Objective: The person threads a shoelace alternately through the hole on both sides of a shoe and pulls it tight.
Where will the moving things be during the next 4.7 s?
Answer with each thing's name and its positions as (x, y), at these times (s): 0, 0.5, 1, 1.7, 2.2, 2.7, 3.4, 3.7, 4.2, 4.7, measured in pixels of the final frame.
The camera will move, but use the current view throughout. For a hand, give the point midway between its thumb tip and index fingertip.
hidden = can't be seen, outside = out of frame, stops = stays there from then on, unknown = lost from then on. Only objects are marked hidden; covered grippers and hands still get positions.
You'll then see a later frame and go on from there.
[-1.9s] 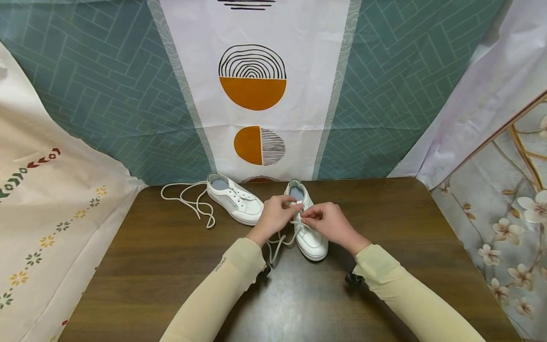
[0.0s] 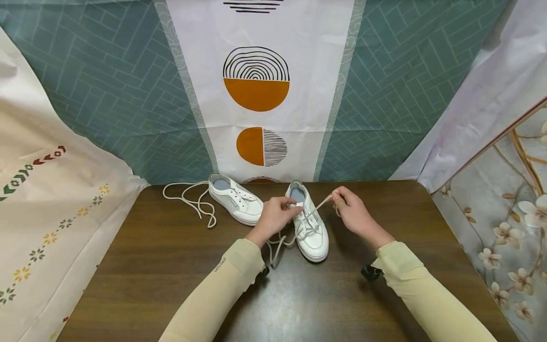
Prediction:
left hand: (297, 206) (297, 206) (297, 206) (297, 207) (296, 206) (282, 218) (258, 238) (261, 241) (265, 239) (266, 221)
right hand: (329, 198) (331, 193) (319, 218) (326, 220) (324, 207) (312, 188) (313, 198) (315, 204) stops

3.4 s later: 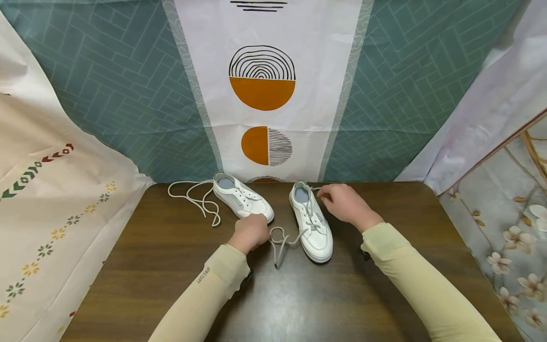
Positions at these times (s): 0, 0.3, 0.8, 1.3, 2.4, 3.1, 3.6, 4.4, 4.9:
off-white shoelace: (307, 227) (306, 228) (305, 230) (305, 229) (307, 215) (322, 223) (324, 232) (318, 227) (318, 225)
left hand: (262, 238) (265, 240) (269, 238) (270, 221) (305, 194) (306, 204) (307, 207) (311, 211) (310, 212)
right hand: (318, 198) (319, 204) (324, 204) (323, 202) (304, 195) (349, 170) (348, 188) (325, 219) (324, 222)

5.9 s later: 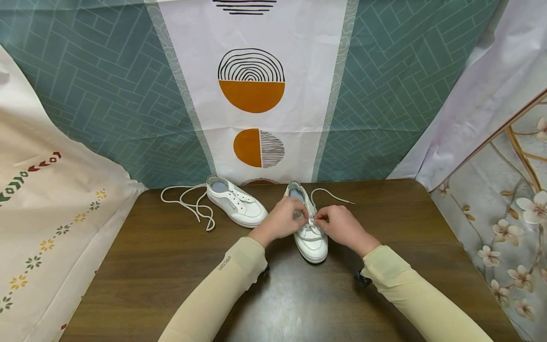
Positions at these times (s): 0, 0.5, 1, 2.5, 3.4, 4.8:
off-white shoelace: (311, 226) (312, 226) (312, 226) (303, 221) (302, 223) (302, 218)
left hand: (305, 220) (304, 223) (308, 221) (283, 192) (286, 199) (276, 210)
right hand: (313, 223) (313, 223) (313, 222) (313, 222) (312, 228) (318, 236)

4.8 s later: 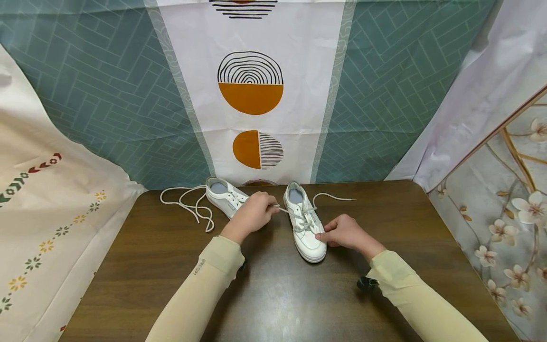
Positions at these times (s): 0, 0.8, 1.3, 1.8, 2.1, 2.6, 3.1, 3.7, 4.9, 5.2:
off-white shoelace: (301, 219) (299, 216) (299, 216) (299, 219) (300, 219) (300, 222) (302, 221) (299, 210) (290, 226) (288, 231)
left hand: (275, 211) (268, 186) (260, 185) (260, 184) (255, 179) (265, 177) (295, 199) (270, 193) (215, 155) (216, 158)
right hand: (317, 237) (317, 237) (317, 237) (317, 241) (317, 244) (318, 225) (298, 213) (310, 212) (299, 211) (300, 214)

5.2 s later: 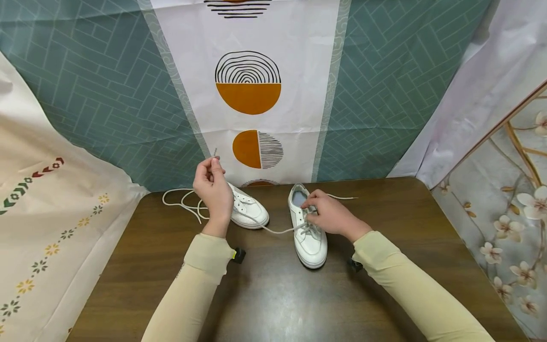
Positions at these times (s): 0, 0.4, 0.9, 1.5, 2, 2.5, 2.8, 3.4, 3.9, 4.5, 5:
off-white shoelace: (289, 230) (297, 233) (299, 231) (299, 231) (299, 231) (299, 230) (300, 230) (304, 223) stops
left hand: (215, 158) (268, 189) (287, 222) (289, 221) (292, 223) (292, 207) stops
right hand: (301, 213) (301, 215) (303, 213) (299, 220) (298, 221) (299, 220) (300, 218) (313, 196) (316, 191) (310, 218) (314, 206)

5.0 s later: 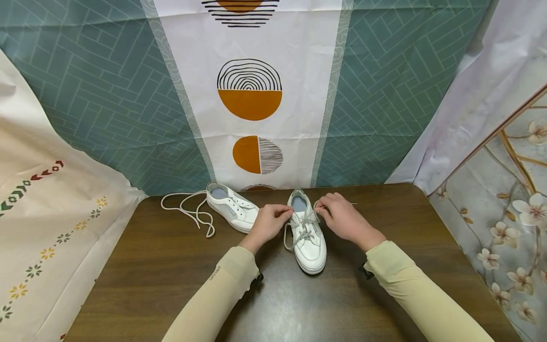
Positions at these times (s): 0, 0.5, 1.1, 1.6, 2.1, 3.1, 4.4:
off-white shoelace: (304, 226) (305, 224) (306, 224) (305, 226) (306, 226) (308, 221) (278, 228)
left hand: (290, 211) (291, 211) (291, 212) (290, 211) (291, 212) (290, 212) (271, 192)
right hand: (314, 212) (314, 198) (319, 194) (305, 214) (311, 223) (317, 203) (275, 229)

